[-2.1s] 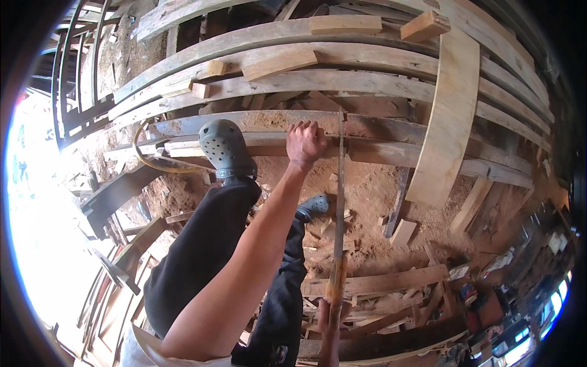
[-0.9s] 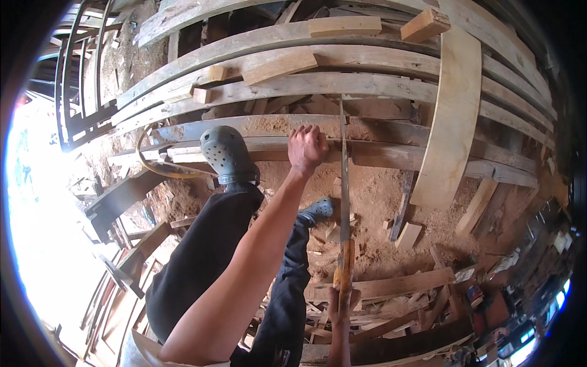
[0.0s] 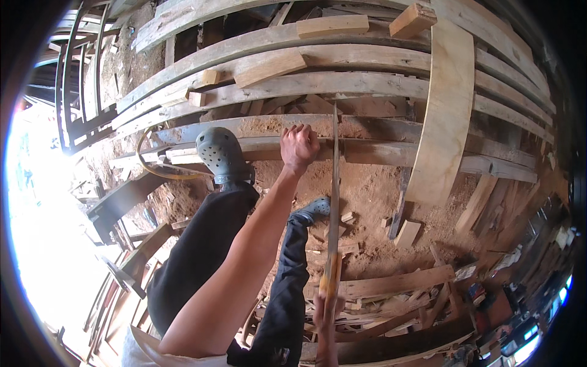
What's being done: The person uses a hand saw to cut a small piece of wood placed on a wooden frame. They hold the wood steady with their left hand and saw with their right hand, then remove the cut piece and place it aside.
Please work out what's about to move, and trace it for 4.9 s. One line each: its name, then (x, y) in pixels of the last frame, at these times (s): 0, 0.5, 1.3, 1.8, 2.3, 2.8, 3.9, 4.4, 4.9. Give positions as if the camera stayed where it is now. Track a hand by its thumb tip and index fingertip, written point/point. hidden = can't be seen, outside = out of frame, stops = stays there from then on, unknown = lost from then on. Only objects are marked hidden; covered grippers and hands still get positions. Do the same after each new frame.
hand saw with yellow-orange handle: (334, 223) (332, 235) (331, 251) (333, 246) (336, 239) (331, 237) (330, 219) (331, 218) (327, 215)
left hand: (310, 133)/(309, 133) (310, 133)/(308, 134) (305, 145)/(302, 129) (308, 147)/(307, 127) (312, 147)/(309, 132) (313, 156)/(315, 136) stops
right hand: (317, 294)/(320, 295) (315, 299)/(319, 301) (311, 315)/(316, 315) (313, 309)/(320, 306) (315, 306)/(321, 312) (312, 303)/(318, 308) (310, 289)/(317, 295) (313, 288)/(319, 294) (310, 281)/(316, 291)

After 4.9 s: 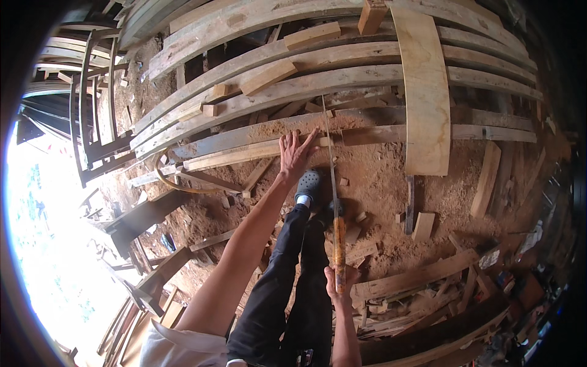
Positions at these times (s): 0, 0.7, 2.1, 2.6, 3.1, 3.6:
hand saw with yellow-orange handle: (335, 197) (338, 192) (344, 198) (349, 217) (344, 211) (343, 213)
left hand: (317, 147)/(317, 128) (319, 146)/(311, 124) (310, 124)/(309, 129) (310, 122)/(308, 124) (311, 125)/(309, 124) (313, 129)/(309, 126)
right hand: (326, 265)/(334, 277) (335, 263)/(338, 272) (342, 275)/(346, 281) (341, 299)/(345, 300) (335, 290)/(339, 291) (335, 286)/(339, 295)

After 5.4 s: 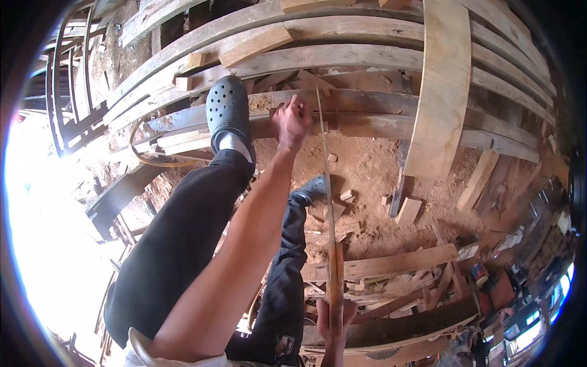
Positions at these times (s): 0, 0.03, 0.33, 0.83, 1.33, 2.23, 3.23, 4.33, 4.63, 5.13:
hand saw with yellow-orange handle: (331, 217) (331, 211) (332, 213) (328, 210) (326, 204) (336, 205) (325, 217) (326, 194) (328, 211) (319, 188)
right hand: (319, 294)/(325, 292) (321, 290)/(326, 291) (321, 286)/(325, 290) (318, 286)/(321, 293) (310, 285)/(315, 289) (317, 284)/(322, 288) (309, 293)/(315, 301) (314, 286)/(318, 290) (315, 286)/(323, 274) (308, 277)/(311, 273)

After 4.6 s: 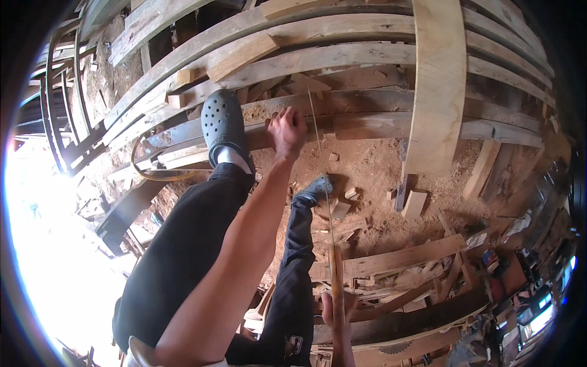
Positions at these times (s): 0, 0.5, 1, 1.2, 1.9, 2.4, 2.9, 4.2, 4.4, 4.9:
hand saw with yellow-orange handle: (330, 218) (321, 196) (323, 210) (323, 226) (335, 230) (331, 234) (327, 221) (340, 181) (338, 200) (335, 190)
right hand: (322, 292)/(329, 280) (316, 283)/(318, 280) (315, 281)/(318, 279) (313, 296)/(315, 291) (331, 304)/(334, 300) (320, 315)/(321, 308) (320, 297)/(324, 293) (342, 269)/(352, 259) (334, 291)/(347, 279) (327, 281)/(341, 277)

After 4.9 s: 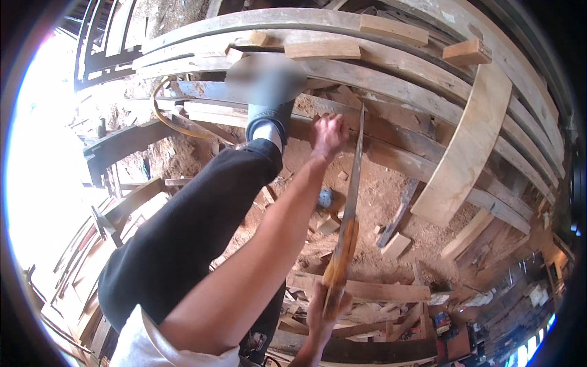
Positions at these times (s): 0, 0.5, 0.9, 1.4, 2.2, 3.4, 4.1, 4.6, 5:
hand saw with yellow-orange handle: (351, 204) (354, 210) (347, 200) (347, 204) (340, 219) (340, 240) (337, 244) (340, 228) (349, 213)
left hand: (343, 124)/(341, 123) (343, 124)/(341, 122) (342, 123)/(340, 122) (340, 122)/(339, 122) (333, 118)/(330, 118) (339, 125)/(338, 123) stops
right hand: (315, 286)/(328, 286) (318, 298)/(331, 298) (311, 280)/(330, 271) (310, 280)/(326, 272) (302, 305)/(311, 293) (307, 313)/(316, 310) (306, 313)/(314, 310) (304, 305)/(313, 307) (313, 302)/(319, 299)

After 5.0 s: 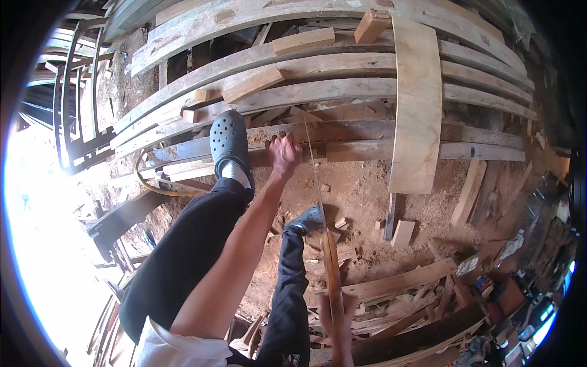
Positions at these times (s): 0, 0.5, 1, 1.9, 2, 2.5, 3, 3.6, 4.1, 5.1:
hand saw with yellow-orange handle: (322, 214) (316, 222) (324, 246) (319, 207) (317, 222) (318, 242) (317, 210) (317, 222) (342, 250) (354, 257)
left hand: (294, 144)/(291, 141) (295, 145)/(293, 141) (296, 145)/(293, 140) (296, 147)/(295, 141) (296, 147)/(294, 140) (294, 146)/(292, 142) (294, 143)/(292, 140) (294, 143)/(292, 141) (294, 141)/(293, 140) (283, 163)/(287, 154)
right hand: (318, 304)/(322, 299) (309, 305)/(316, 298) (312, 310)/(318, 303) (317, 300)/(328, 292) (313, 300)/(319, 292) (310, 300)/(315, 293) (308, 296)/(313, 294) (308, 287)/(314, 295) (323, 322)/(328, 325) (339, 321)/(344, 323)

